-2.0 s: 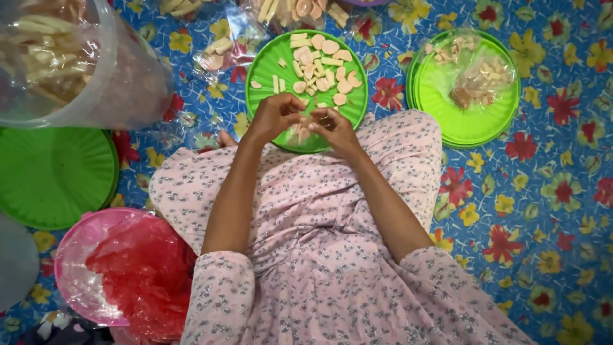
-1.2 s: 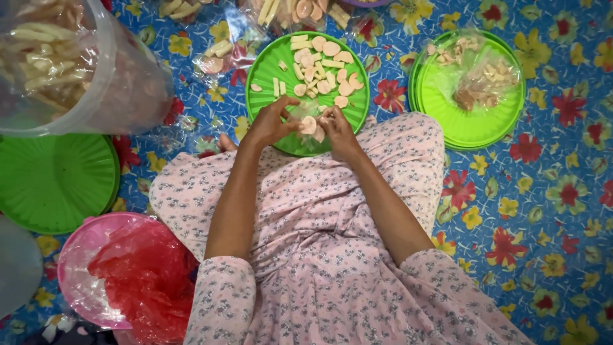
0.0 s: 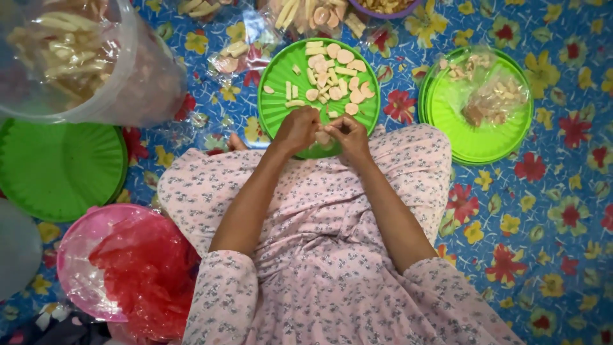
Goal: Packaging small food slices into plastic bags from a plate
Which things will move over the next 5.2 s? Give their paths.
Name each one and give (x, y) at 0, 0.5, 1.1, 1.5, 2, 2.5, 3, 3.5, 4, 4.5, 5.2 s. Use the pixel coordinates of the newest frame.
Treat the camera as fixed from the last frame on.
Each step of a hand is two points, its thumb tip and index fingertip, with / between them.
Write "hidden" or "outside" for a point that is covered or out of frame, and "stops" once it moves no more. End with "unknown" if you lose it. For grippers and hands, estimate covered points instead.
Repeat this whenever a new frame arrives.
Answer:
small clear bag of pink slices: hidden hidden (304, 129) (304, 129) (304, 129) (304, 129) (310, 135) (317, 137) (318, 138) (317, 135) (319, 124)
left hand: (318, 127)/(315, 127) (312, 131)/(309, 130) (17, 78)/(20, 73) (89, 57)/(81, 42) (302, 122)/(290, 109) (302, 127)/(294, 112) (310, 137)/(311, 121) (313, 136)/(315, 133) (314, 137)/(311, 139) (316, 134)/(311, 132) (314, 119)/(310, 118)
right hand: (321, 128)/(326, 127) (324, 127)/(329, 129) (327, 123)/(324, 118) (326, 121)/(324, 116) (326, 118)/(326, 111) (322, 117)/(323, 109) (318, 129)/(324, 114) (316, 136)/(319, 131) (319, 136)/(320, 134) (320, 133)/(324, 134) (328, 115)/(332, 120)

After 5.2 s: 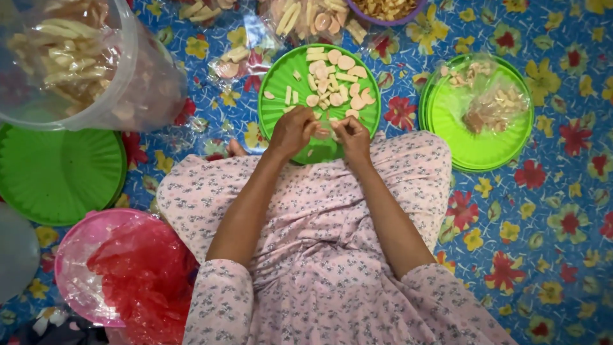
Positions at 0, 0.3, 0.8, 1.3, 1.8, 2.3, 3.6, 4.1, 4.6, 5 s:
small clear bag of pink slices: (322, 131) (312, 116) (66, 61) hidden hidden hidden hidden hidden hidden hidden
small clear bag of pale yellow sticks: (236, 54) (236, 54) (236, 54) (236, 54) (236, 54) (233, 54) (311, 137) (319, 153) (323, 153) (324, 149)
left hand: (317, 127)/(313, 126) (309, 113)/(306, 110) (27, 63)/(25, 61) (41, 53)/(22, 41) (219, 79)/(219, 69) (231, 74)/(221, 81) (310, 133)/(311, 128) (319, 145)/(316, 144) (323, 143)/(312, 143) (324, 135)/(317, 131)
right hand: (331, 123)/(335, 127) (338, 118)/(336, 111) (331, 127)/(329, 120) (328, 131)/(326, 125) (328, 133)/(325, 126) (322, 130)/(321, 121) (321, 141)/(324, 128) (321, 146)/(322, 141) (327, 137)/(331, 137) (330, 131)/(333, 132)

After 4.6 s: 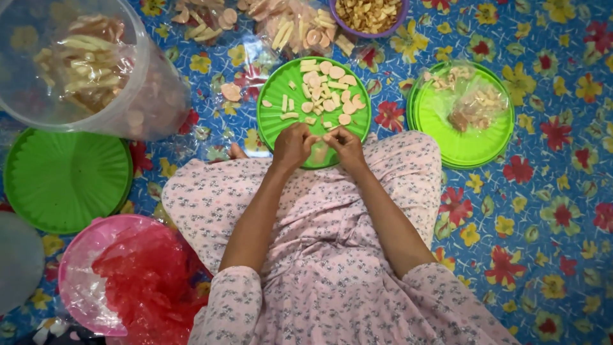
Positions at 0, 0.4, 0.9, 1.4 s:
small clear bag of pale yellow sticks: (319, 150) (320, 146) (219, 75) (72, 70)
left hand: (318, 141)/(307, 141) (318, 133)/(312, 130) (198, 75)/(201, 74) (51, 82)/(49, 58)
right hand: (322, 136)/(325, 135) (325, 130)/(327, 131) (325, 123)/(321, 118) (322, 127)/(318, 122)

